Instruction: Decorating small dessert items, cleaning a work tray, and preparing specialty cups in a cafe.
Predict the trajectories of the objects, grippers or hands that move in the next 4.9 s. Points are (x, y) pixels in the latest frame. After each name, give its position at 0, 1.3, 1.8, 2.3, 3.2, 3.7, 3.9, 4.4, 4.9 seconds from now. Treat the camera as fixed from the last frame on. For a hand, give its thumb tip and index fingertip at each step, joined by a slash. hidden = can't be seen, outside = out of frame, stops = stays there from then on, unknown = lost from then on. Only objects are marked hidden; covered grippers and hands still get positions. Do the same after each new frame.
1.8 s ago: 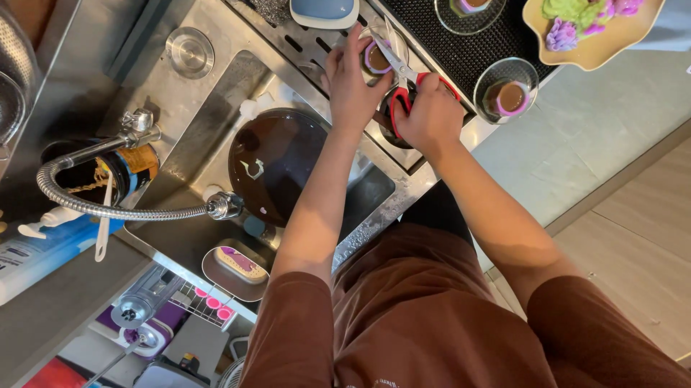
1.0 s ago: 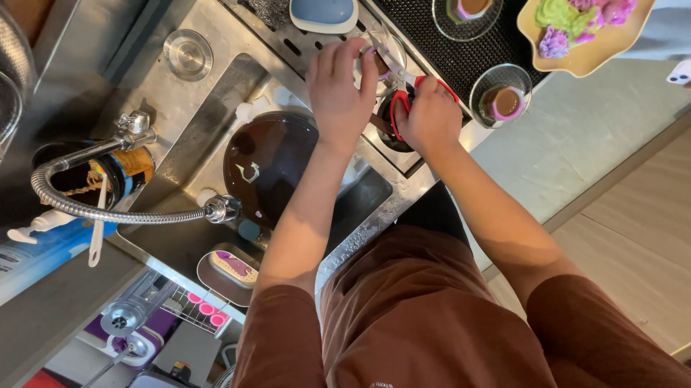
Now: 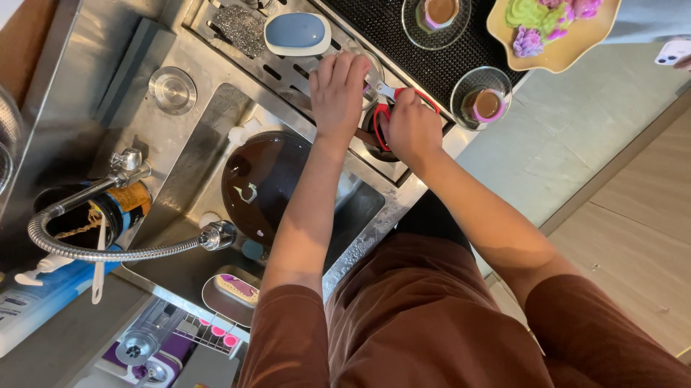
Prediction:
red-handled scissors: (385, 95) (399, 150) (374, 115) (370, 107) (369, 106) (369, 105) (366, 119) (396, 212) (432, 196)
left hand: (364, 72)/(364, 65) (250, 285)/(232, 281) (325, 111)/(320, 110) (337, 101)/(334, 97) (347, 91)/(342, 90) (347, 90)/(342, 87) (316, 126)/(309, 124) (252, 316)/(236, 319) (323, 163)/(317, 165)
right hand: (382, 115)/(407, 103) (397, 173)/(415, 159) (370, 142)/(395, 117) (369, 132)/(390, 109) (370, 127)/(392, 110) (374, 124)/(392, 112) (372, 139)/(387, 124) (400, 232)/(414, 219) (431, 219)/(448, 211)

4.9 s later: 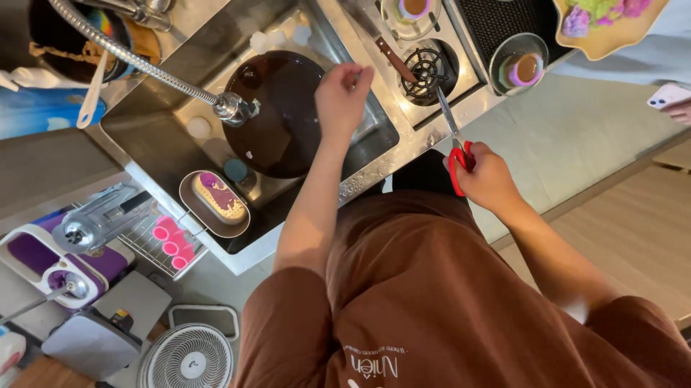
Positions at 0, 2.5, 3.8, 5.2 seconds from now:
glass saucer with purple-rimmed jelly cup: (519, 65) (535, 58) (543, 53) (548, 44)
left hand: (370, 69)/(360, 72) (531, 86)/(535, 33) (529, 32)/outside (515, 43)/(513, 24)

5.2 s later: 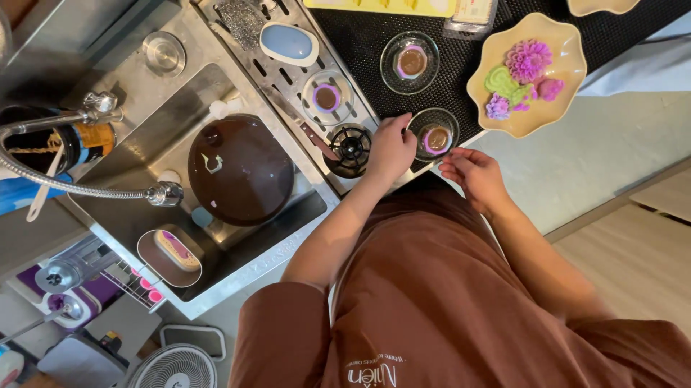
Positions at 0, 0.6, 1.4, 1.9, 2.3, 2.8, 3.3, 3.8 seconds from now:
glass saucer with purple-rimmed jelly cup: (434, 136) (441, 132) (441, 132) (437, 114) (443, 100) (451, 78) (459, 69) (459, 69)
yellow scalloped plate with pink and green flower jellies: (526, 74) (540, 69) (525, 77) stops
left hand: (409, 131)/(408, 114) (393, 80)/(387, 80) (374, 73)/(370, 76) (410, 133)/(409, 133) (419, 119)/(414, 118) (425, 99)/(421, 98) (418, 120)/(414, 117) (351, 127)/(304, 86)
right hand: (456, 157)/(450, 153) (535, 119)/(521, 118) (459, 154)/(447, 157) (470, 143)/(463, 131) unknown

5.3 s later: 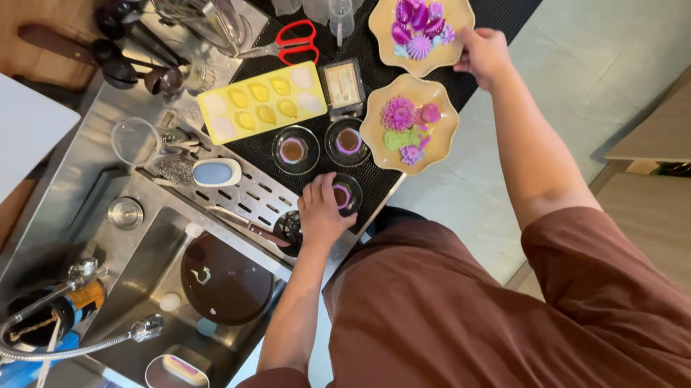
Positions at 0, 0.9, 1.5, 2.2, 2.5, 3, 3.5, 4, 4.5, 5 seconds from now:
yellow scalloped plate with pink and green flower jellies: (409, 124) (413, 121) (414, 100) stops
yellow scalloped plate with purple shell jellies: (421, 27) (452, 44) stops
left hand: (354, 217)/(331, 174) (335, 195)/(305, 174) (285, 177)/(284, 179) (296, 261)/(284, 252) (295, 337)/(261, 332) (279, 351)/(258, 340) (283, 355)/(261, 343) (270, 342)/(262, 328) (339, 251)/(329, 248) (384, 237)/(369, 216)
right hand: (464, 27)/(457, 37) (449, 145)/(436, 157) (446, 125)/(436, 126) (458, 171)/(452, 171) (427, 253)/(423, 253) (450, 303)/(448, 300) (432, 282)/(433, 279) (398, 253)/(396, 248) (474, 208)/(475, 191) (453, 173)/(487, 142)

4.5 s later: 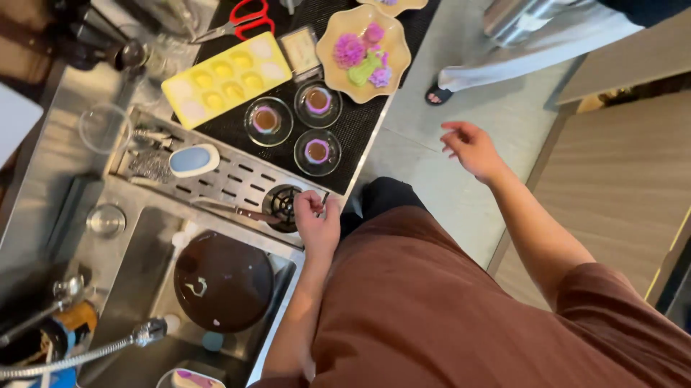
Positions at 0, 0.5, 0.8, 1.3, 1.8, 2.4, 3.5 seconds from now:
metal canister of brown powder: hidden (433, 72) (380, 115) (282, 249) (238, 253) (211, 283) (206, 275)
round translucent plastic lid: hidden (455, 65) (389, 108) (283, 248) (222, 246) (209, 195) (200, 154)
left hand: (329, 198)/(319, 197) (369, 169)/(350, 152) (375, 172)/(328, 115) (310, 254)/(258, 235) (267, 258)/(213, 252) (238, 273)/(178, 291) (236, 264)/(171, 283)
right hand: (447, 138)/(445, 126) (420, 97)/(443, 64) (376, 154)/(381, 103) (270, 232)/(267, 220) (217, 236)/(217, 224) (204, 212)/(201, 208) (200, 175)/(205, 172)

